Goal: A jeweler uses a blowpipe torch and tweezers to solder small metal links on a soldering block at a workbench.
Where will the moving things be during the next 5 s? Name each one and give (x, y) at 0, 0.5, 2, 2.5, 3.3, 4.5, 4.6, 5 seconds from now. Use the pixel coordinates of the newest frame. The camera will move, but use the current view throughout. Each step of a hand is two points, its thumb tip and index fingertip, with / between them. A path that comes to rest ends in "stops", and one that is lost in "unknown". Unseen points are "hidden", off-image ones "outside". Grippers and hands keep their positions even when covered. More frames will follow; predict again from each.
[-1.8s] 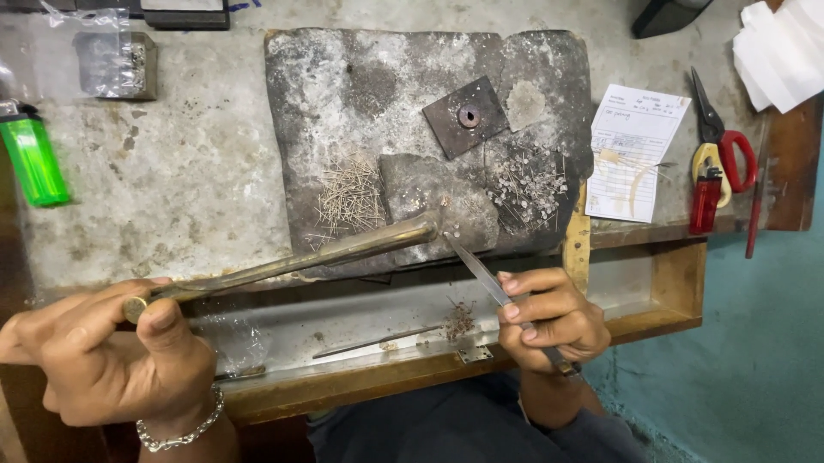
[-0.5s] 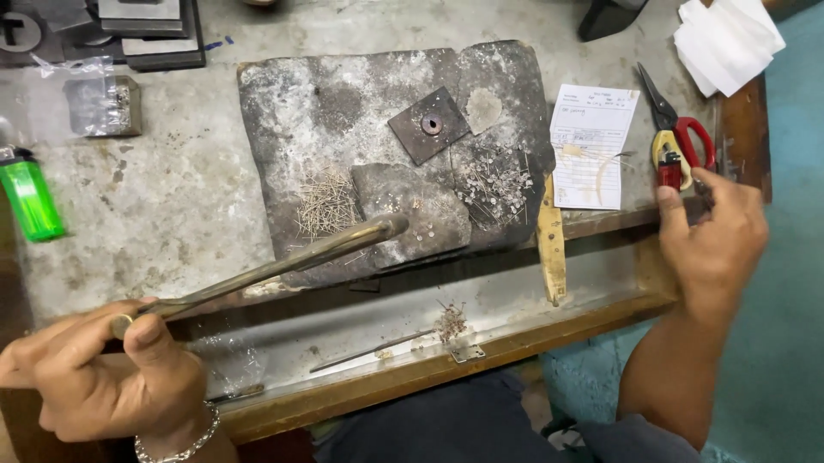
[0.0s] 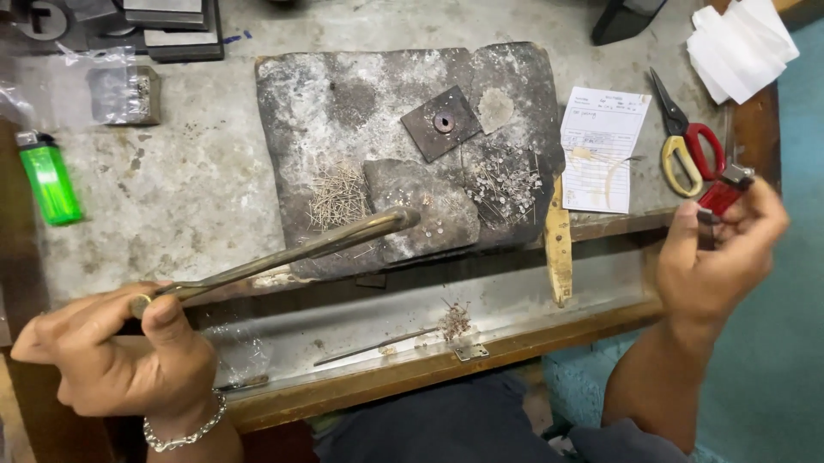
brass blowpipe torch: (277, 260) (284, 269) (295, 266) (287, 266) (284, 262) stops
steel tweezers: (707, 226) (557, 279) (693, 195) (689, 254) (518, 246) (516, 256) stops
red lighter: (724, 193) (491, 311) (683, 175) (675, 191) stops
left hand: (157, 295)/(143, 304) (162, 300)/(157, 305) (183, 292)/(168, 299) (180, 290)/(163, 295) (175, 284)/(162, 292) (175, 280)/(163, 291) (176, 282)/(165, 291) (167, 280)/(162, 294)
right hand: (693, 205)/(745, 181) (477, 302)/(477, 273) (682, 181)/(699, 180) (741, 272)/(720, 264) (516, 251)/(548, 253) (512, 264)/(542, 266) stops

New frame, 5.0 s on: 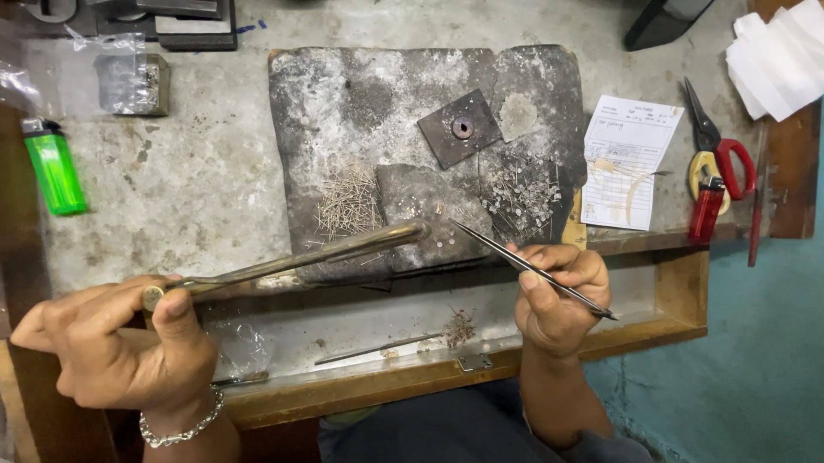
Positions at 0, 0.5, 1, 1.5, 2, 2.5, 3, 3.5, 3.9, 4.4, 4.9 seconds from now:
brass blowpipe torch: (288, 262) (292, 262) (291, 261) (294, 260) (291, 260) (300, 265) stops
steel tweezers: (532, 269) (531, 270) (534, 275) (535, 250) (534, 251) (531, 278) (526, 282) stops
left hand: (169, 282)/(164, 293) (178, 283)/(165, 290) (181, 284)/(165, 289) (184, 282)/(166, 287) (178, 284)/(164, 287) (190, 284)/(169, 291) (184, 279)/(176, 285) (189, 281)/(174, 287) stops
right hand: (527, 276)/(556, 279) (525, 278)/(557, 283) (524, 280)/(555, 289) (528, 254)/(558, 267) (528, 254)/(556, 269) (529, 287)/(560, 289) (523, 292)/(555, 296) stops

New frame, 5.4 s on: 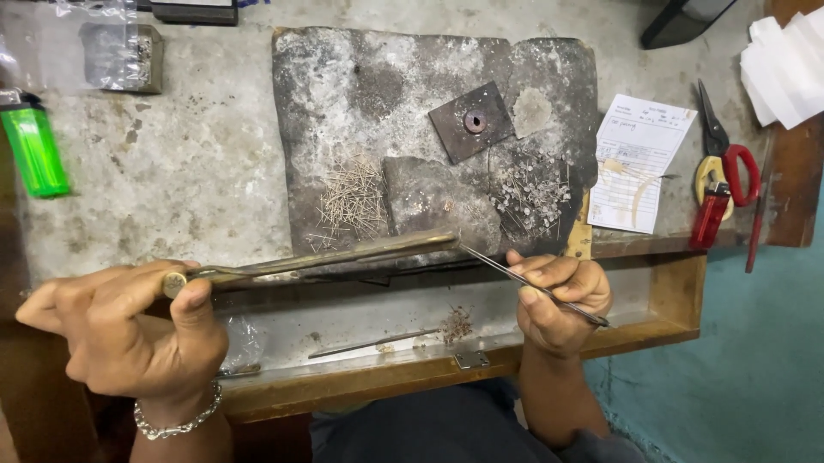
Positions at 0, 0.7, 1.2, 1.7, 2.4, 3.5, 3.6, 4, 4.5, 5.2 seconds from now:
brass blowpipe torch: (313, 260) (312, 257) (312, 258) (312, 257) (313, 258) (304, 259) (304, 257) (299, 255) (292, 251) (291, 244)
left hand: (195, 273)/(175, 282) (192, 271)/(175, 277) (194, 270)/(176, 278) (195, 270)/(177, 275) (194, 271)/(178, 278) (171, 273)/(166, 277) (173, 274)/(169, 277) (164, 269)/(160, 280) (168, 278)/(153, 277) (165, 274)/(153, 276)
right hand: (525, 294)/(558, 298) (524, 294)/(557, 297) (524, 295)/(557, 298) (524, 295)/(557, 298) (524, 296)/(557, 298) (525, 296)/(559, 298) (525, 297)/(558, 299) (526, 296)/(560, 296) (527, 282)/(561, 293) (503, 284)/(536, 302)

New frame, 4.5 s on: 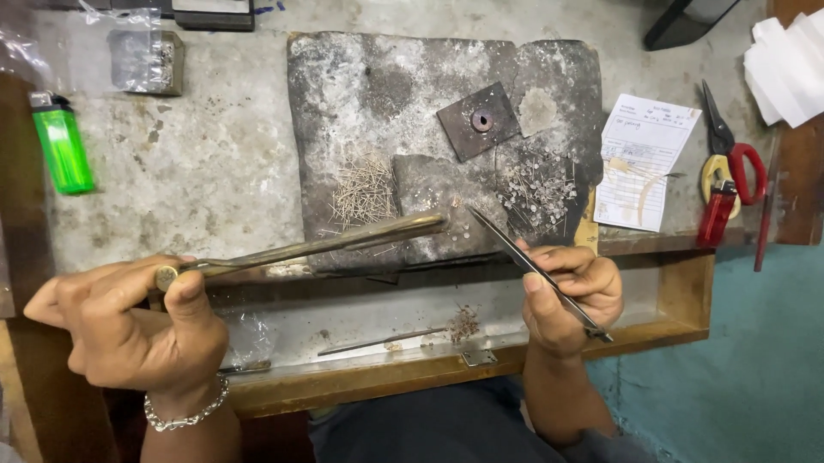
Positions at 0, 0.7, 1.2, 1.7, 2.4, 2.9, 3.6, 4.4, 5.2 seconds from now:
brass blowpipe torch: (304, 248) (303, 242) (313, 239) (316, 246) (316, 248) (318, 251) (321, 252) (321, 252) (306, 245)
steel tweezers: (538, 271) (527, 279) (530, 295) (537, 272) stops
left hand: (187, 272)/(172, 272) (184, 268)/(172, 271) (190, 265)/(181, 273) (201, 266)/(188, 270) (199, 261)/(184, 264) (192, 257)/(188, 266) (203, 257)/(193, 267) (205, 260)/(191, 269) (182, 261)/(175, 266)
right hand: (532, 281)/(565, 292) (508, 282)/(541, 299) (530, 308)/(566, 321) (535, 278)/(568, 284) (529, 283)/(564, 285) stops

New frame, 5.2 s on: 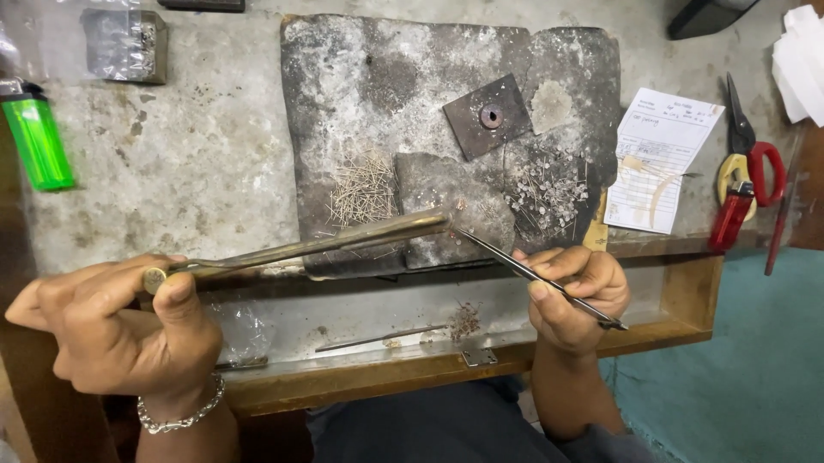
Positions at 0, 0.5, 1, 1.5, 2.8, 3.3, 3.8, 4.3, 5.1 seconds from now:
brass blowpipe torch: (301, 248) (295, 250) (295, 247) (299, 248) (286, 254) (285, 241) (298, 246) (295, 248) (260, 240)
steel tweezers: (541, 279) (553, 311) (533, 360) (532, 352) (531, 336) (521, 336) (529, 339) (530, 347) (658, 126)
left hand: (167, 269)/(162, 271) (165, 280)/(161, 283) (164, 288)/(156, 285) (167, 291)/(157, 281) (154, 305)/(146, 271) (162, 287)/(146, 268) (177, 286)/(163, 267) (169, 291)/(155, 270) (124, 290)/(112, 275)
right hand: (534, 288)/(570, 293) (555, 320)/(588, 324) (516, 359)/(541, 374) (521, 352)/(544, 368) (517, 334)/(532, 339) (510, 337)/(524, 343) (518, 337)/(531, 349) (518, 355)/(536, 369) (669, 144)/(682, 138)

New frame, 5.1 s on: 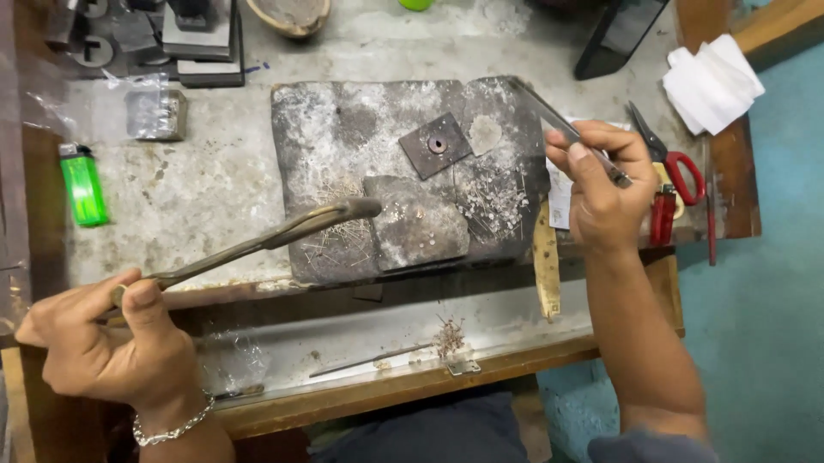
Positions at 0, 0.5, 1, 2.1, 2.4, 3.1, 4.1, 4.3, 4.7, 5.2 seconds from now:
brass blowpipe torch: (251, 246) (256, 245) (263, 245) (270, 251) (274, 253) (274, 255) (264, 251) (260, 256) stops
steel tweezers: (570, 134) (535, 124) (526, 126) stops
left hand: (142, 280)/(131, 277) (150, 272)/(142, 274) (161, 269)/(154, 271) (174, 273)/(159, 268) (175, 272)/(166, 271) (177, 271)/(168, 277) (162, 265)/(150, 269) (153, 268)/(147, 276) (152, 274)/(142, 281) (156, 272)/(140, 281)
right hand: (577, 145)/(585, 139) (544, 148)/(553, 143) (540, 156)/(551, 148) (617, 67)/(646, 41) (616, 63)/(647, 41) (624, 61)/(649, 42) (636, 5)/(666, 1) (644, 8)/outside (635, 9)/outside (645, 1)/outside

